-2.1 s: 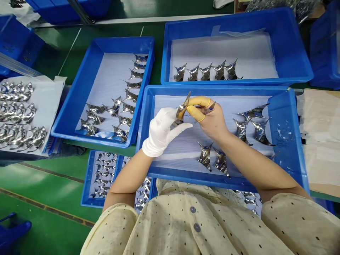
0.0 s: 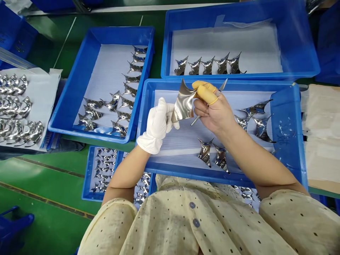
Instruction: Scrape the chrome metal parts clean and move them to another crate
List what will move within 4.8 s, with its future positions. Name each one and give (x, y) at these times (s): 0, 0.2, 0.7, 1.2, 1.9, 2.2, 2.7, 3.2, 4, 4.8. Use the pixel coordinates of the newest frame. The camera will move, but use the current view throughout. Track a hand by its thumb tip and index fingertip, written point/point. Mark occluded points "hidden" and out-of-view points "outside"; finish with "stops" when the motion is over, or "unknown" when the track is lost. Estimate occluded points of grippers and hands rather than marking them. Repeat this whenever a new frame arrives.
chrome pointed metal part: (184, 103) (182, 104) (181, 105) (168, 95) (267, 48) (258, 62) (252, 64) stops
chrome pointed metal part: (257, 109) (257, 109) (257, 109) (257, 109) (257, 109) (257, 109) (258, 106) (216, 112) (182, 106) (181, 110)
thin metal scraper tool: (211, 101) (212, 99) (212, 96) (215, 97) (291, 50) (280, 58) (261, 103) (236, 104) (208, 99) (193, 106)
left hand: (159, 94)/(178, 119) (171, 96)/(176, 120) (174, 94)/(180, 115) (176, 97)/(178, 99) (180, 100)/(185, 98) (181, 102)/(186, 101) (183, 102)/(188, 102) (200, 120)/(201, 105) (188, 114)/(178, 116) (181, 104)/(180, 110)
right hand: (195, 85)/(191, 88) (192, 85)/(192, 90) (181, 92)/(186, 92) (197, 90)/(194, 86) (278, 55)/(282, 58) (261, 64)/(276, 65) (246, 107)/(255, 104) (216, 107)/(214, 105) (190, 92)/(186, 100) (193, 112)/(176, 89)

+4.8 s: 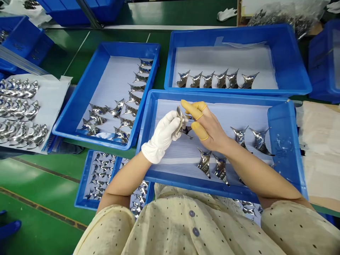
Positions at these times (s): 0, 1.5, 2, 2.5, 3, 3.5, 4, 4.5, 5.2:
chrome pointed metal part: (182, 122) (182, 126) (180, 127) (180, 124) (180, 121) (181, 121) (185, 123) (178, 113) (163, 110)
thin metal scraper tool: (193, 119) (191, 125) (190, 126) (190, 123) (205, 126) (207, 127) (211, 113) (207, 122) (199, 127)
left hand: (183, 117)/(181, 121) (187, 114)/(181, 123) (182, 110)/(179, 120) (181, 112)/(180, 120) (174, 118)/(175, 115) (174, 121)/(179, 114) (178, 117)/(183, 121) (176, 111)/(178, 116) (167, 105)/(170, 115)
right hand: (194, 125)/(179, 102) (187, 122)/(176, 108) (184, 125)/(175, 111) (187, 125)/(175, 109) (183, 142)/(190, 120) (184, 137)/(189, 123) (199, 103)/(194, 105) (194, 118)/(187, 119) (182, 131)/(181, 124)

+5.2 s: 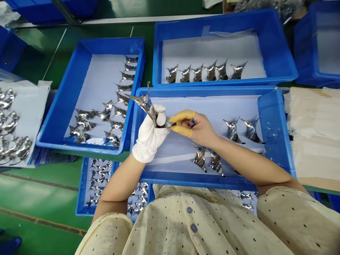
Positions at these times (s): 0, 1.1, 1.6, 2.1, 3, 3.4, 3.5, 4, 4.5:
chrome pointed metal part: (150, 110) (92, 97) (90, 104) stops
chrome pointed metal part: (200, 157) (200, 157) (200, 157) (201, 158) (175, 116) (173, 116) (172, 117) (179, 114) (176, 122)
thin metal scraper tool: (189, 123) hidden hidden hidden (201, 114) (202, 120) (202, 123) (206, 110) (203, 110)
right hand: (172, 129)/(170, 122) (100, 91)/(102, 93) (99, 91)/(107, 96) (195, 149)/(198, 148) (178, 115)/(178, 112) (176, 127)/(180, 120) (175, 132)/(180, 121) (193, 99)/(182, 101) (178, 107)/(176, 108)

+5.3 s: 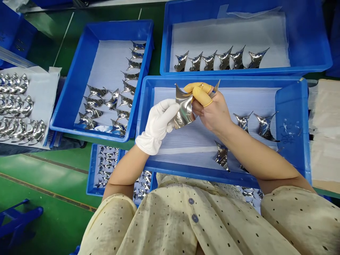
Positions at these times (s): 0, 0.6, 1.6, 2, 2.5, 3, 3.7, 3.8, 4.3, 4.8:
chrome pointed metal part: (183, 108) (191, 88) (119, 80) (105, 79) stops
chrome pointed metal part: (222, 156) (222, 156) (222, 156) (213, 146) (208, 96) (205, 96) (203, 100) (203, 100) (202, 97) (199, 102)
thin metal scraper tool: (212, 93) (216, 88) (233, 140) (220, 138) (248, 97) (237, 99) (235, 101) (235, 100) (239, 100) (227, 113)
left hand: (179, 104)/(181, 108) (182, 112)/(181, 103) unknown
right hand: (191, 86)/(182, 92) (210, 62)/(198, 73) (222, 142)/(222, 139) (211, 140)/(213, 140) (212, 96)/(215, 89) (205, 96)/(202, 90) (203, 98)/(199, 95) (203, 98)/(199, 96) (204, 99)/(203, 98) (197, 114)/(196, 102)

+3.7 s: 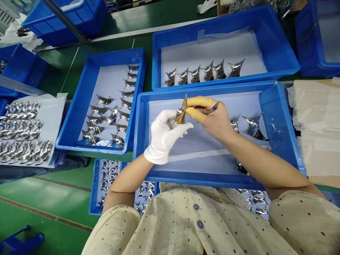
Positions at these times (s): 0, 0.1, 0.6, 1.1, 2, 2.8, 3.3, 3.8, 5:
chrome pointed metal part: (181, 112) (181, 112) (179, 110) (177, 114) (180, 112) (147, 92) hidden hidden (104, 92)
chrome pointed metal part: (235, 124) (235, 124) (235, 124) (235, 124) (235, 124) (235, 124) (235, 124) (235, 128) (181, 112)
thin metal scraper tool: (210, 109) (210, 109) (213, 108) (204, 121) (212, 109) (186, 111) (218, 115) (243, 118) (206, 108)
left hand: (195, 125)/(179, 117) (194, 125)/(179, 117) (184, 117)/(177, 113) (172, 109)/(179, 115) (177, 107)/(181, 114) (133, 87)/(126, 83) unknown
right hand: (184, 110)/(182, 107) (184, 110)/(182, 107) (184, 110)/(185, 109) (179, 123)/(179, 113) (187, 108)/(185, 104) (174, 111)/(170, 105) unknown

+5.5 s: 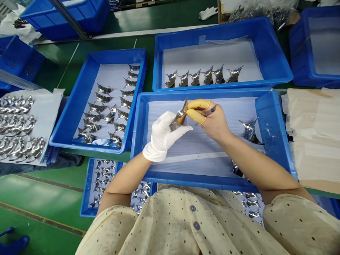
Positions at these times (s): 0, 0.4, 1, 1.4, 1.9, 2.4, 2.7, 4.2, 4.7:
chrome pointed metal part: (181, 115) (177, 111) (185, 109) (184, 111) (163, 105) (159, 90) (136, 101) (116, 89) (116, 89)
thin metal scraper tool: (208, 112) (213, 114) (211, 106) (212, 102) (206, 105) (184, 104) (164, 111) hidden hidden
left hand: (193, 129)/(178, 126) (179, 117)/(178, 114) (172, 110)/(181, 121) (178, 110)/(182, 121) (169, 106)/(170, 109) (154, 95)/(159, 96) (128, 91)/(128, 99) (87, 71)/(84, 61) (83, 126)/(83, 126)
right hand: (184, 111)/(184, 112) (186, 116)/(186, 114) (197, 91)/(187, 93) (190, 94)/(185, 100) (183, 108)/(179, 99) (173, 106)/(170, 109) (155, 110)/(152, 114) unknown

